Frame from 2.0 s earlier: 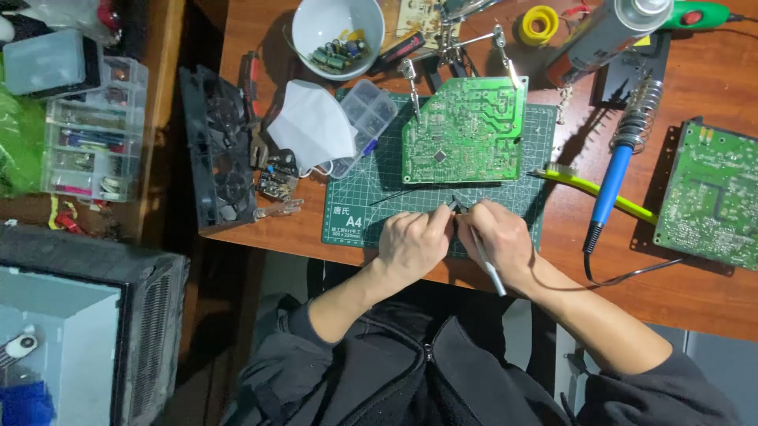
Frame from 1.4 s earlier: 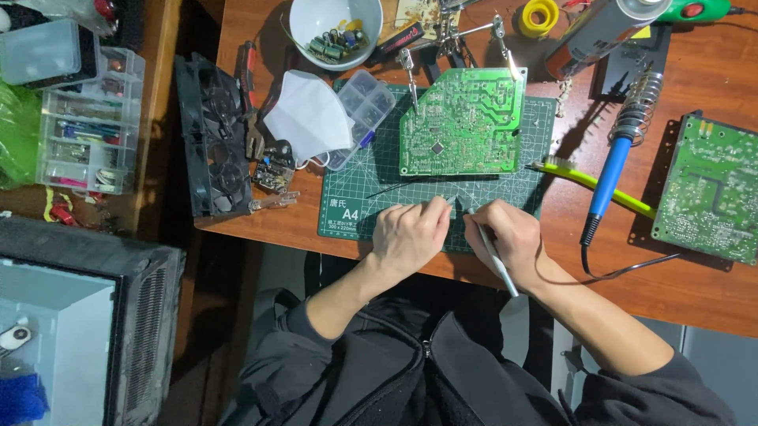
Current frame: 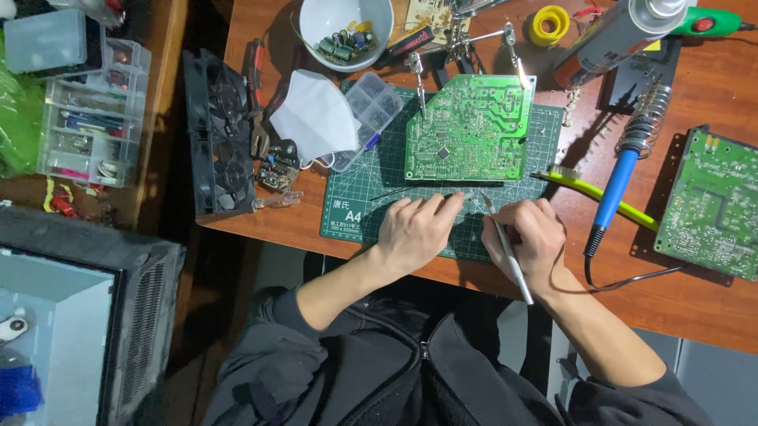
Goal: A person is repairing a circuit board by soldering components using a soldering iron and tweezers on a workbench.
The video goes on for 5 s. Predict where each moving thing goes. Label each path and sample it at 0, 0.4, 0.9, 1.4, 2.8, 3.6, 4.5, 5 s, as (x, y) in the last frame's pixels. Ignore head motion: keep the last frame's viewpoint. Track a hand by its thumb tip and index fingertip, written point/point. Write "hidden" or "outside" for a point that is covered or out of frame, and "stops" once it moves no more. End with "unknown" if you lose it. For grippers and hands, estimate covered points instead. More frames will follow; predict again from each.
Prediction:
silver craft knife: (508, 250) (513, 246) (521, 252) (521, 231) (511, 226) stops
black tweezers: (403, 192) (403, 192) (403, 192) (396, 217) (410, 213) (429, 206) (416, 206) (416, 201)
blue soldering iron: (622, 170) (622, 170) (622, 170) (622, 170) (622, 170) (622, 170) (624, 176) (622, 212)
left hand: (447, 207)/(463, 198) (438, 214)/(468, 207) (416, 211)/(434, 216) (414, 216)/(407, 214) (398, 212)/(399, 217) (427, 210)/(438, 198) (411, 205)/(418, 203) (408, 203)/(417, 198)
right hand: (486, 215)/(493, 222) (490, 216)/(495, 217) (508, 219)/(508, 221) (530, 214)/(511, 201) (469, 223)/(470, 204) (493, 226)/(494, 206) (576, 179)/(628, 159) (605, 203)/(611, 198)

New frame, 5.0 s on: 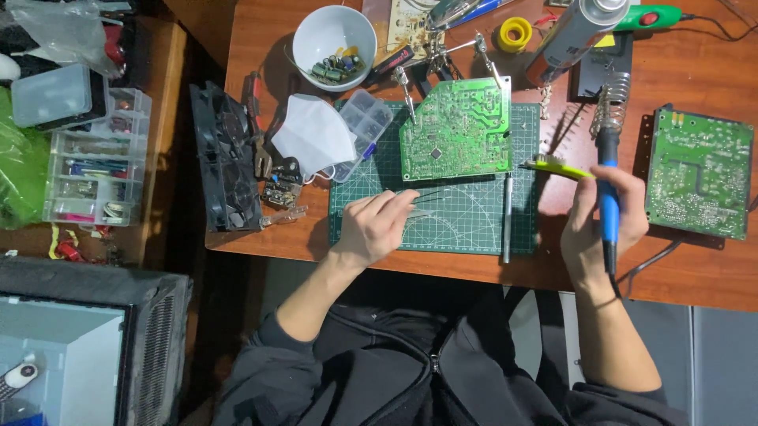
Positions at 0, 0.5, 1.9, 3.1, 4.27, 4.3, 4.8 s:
black tweezers: (416, 201) (408, 206) (438, 189) (430, 185) (389, 139) (389, 138) (395, 139)
blue soldering iron: (608, 183) (591, 248) (526, 174) (546, 176) (511, 177) (511, 176) (513, 183)
left hand: (409, 201)/(417, 196) (409, 206)/(415, 199) (415, 200)/(441, 184) (427, 186)/(431, 183) (383, 140)/(388, 130) (382, 140)/(387, 130) (380, 143)/(394, 130)
right hand: (591, 177)/(595, 172) (614, 263)/(603, 230) (586, 204)/(505, 154) (558, 175)/(539, 161) (494, 168)/(499, 156) (494, 169)/(499, 157) (494, 174)/(508, 167)

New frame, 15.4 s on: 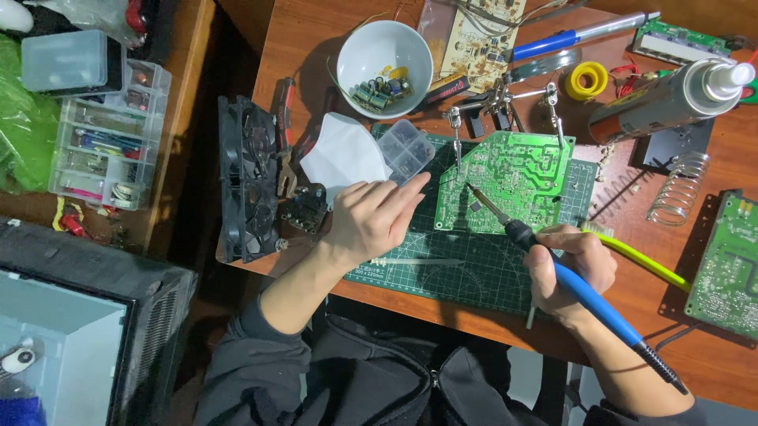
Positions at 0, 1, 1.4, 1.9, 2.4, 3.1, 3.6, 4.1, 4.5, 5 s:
black tweezers: (425, 186) (426, 185) (422, 184) (419, 189) (419, 188) (422, 191) (423, 193) (439, 213) (414, 199) (430, 202)
blue soldering iron: (558, 271) (557, 276) (559, 274) (557, 280) (555, 272) (570, 283) (576, 274) (589, 270) (576, 283) (571, 282)
left hand: (417, 194)/(430, 176) (418, 194)/(431, 175) (417, 191)/(423, 174) (411, 194)/(413, 186) (411, 194)/(414, 189) (416, 198)/(414, 193) (420, 198)/(418, 195) (431, 220)/(432, 209) (414, 205)/(416, 194) (426, 208)/(429, 200)
right hand: (535, 247)/(540, 242) (534, 249)/(537, 243) (541, 251)/(550, 250) (539, 260)/(548, 257) (534, 253)/(551, 251) (559, 263)/(566, 258) (563, 254)/(576, 251) (572, 246)/(585, 243) (559, 264)/(557, 258) (553, 262)/(564, 256)

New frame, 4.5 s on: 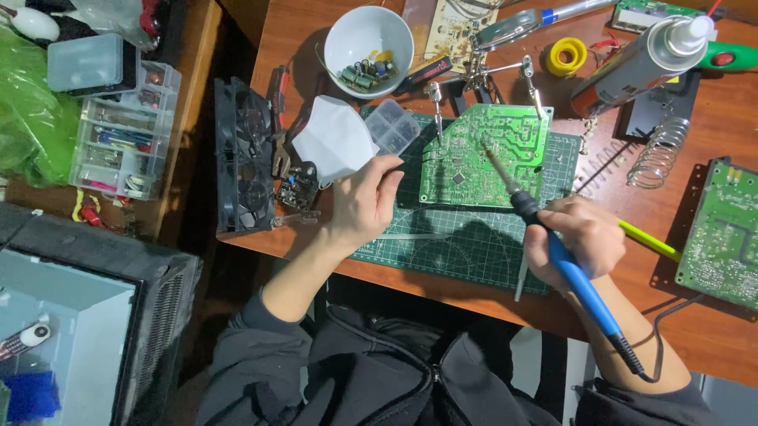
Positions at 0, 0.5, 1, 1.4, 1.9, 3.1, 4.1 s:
black tweezers: (397, 168) (414, 172) (427, 180) (415, 179) (420, 167) (417, 173) (416, 172)
blue soldering iron: (554, 244) (550, 242) (554, 246) (539, 241) stops
left hand: (396, 173)/(399, 164) (409, 177)/(413, 171) (417, 190)/(425, 173) (418, 184)/(417, 164) (406, 181)/(432, 175) (411, 183)/(432, 177) (412, 183)/(432, 177)
right hand: (536, 224)/(537, 222) (531, 223)/(543, 219) (538, 228)/(547, 222) (520, 222)/(531, 223) (520, 219)/(530, 221) (513, 222)/(526, 223) (512, 224)/(525, 225)

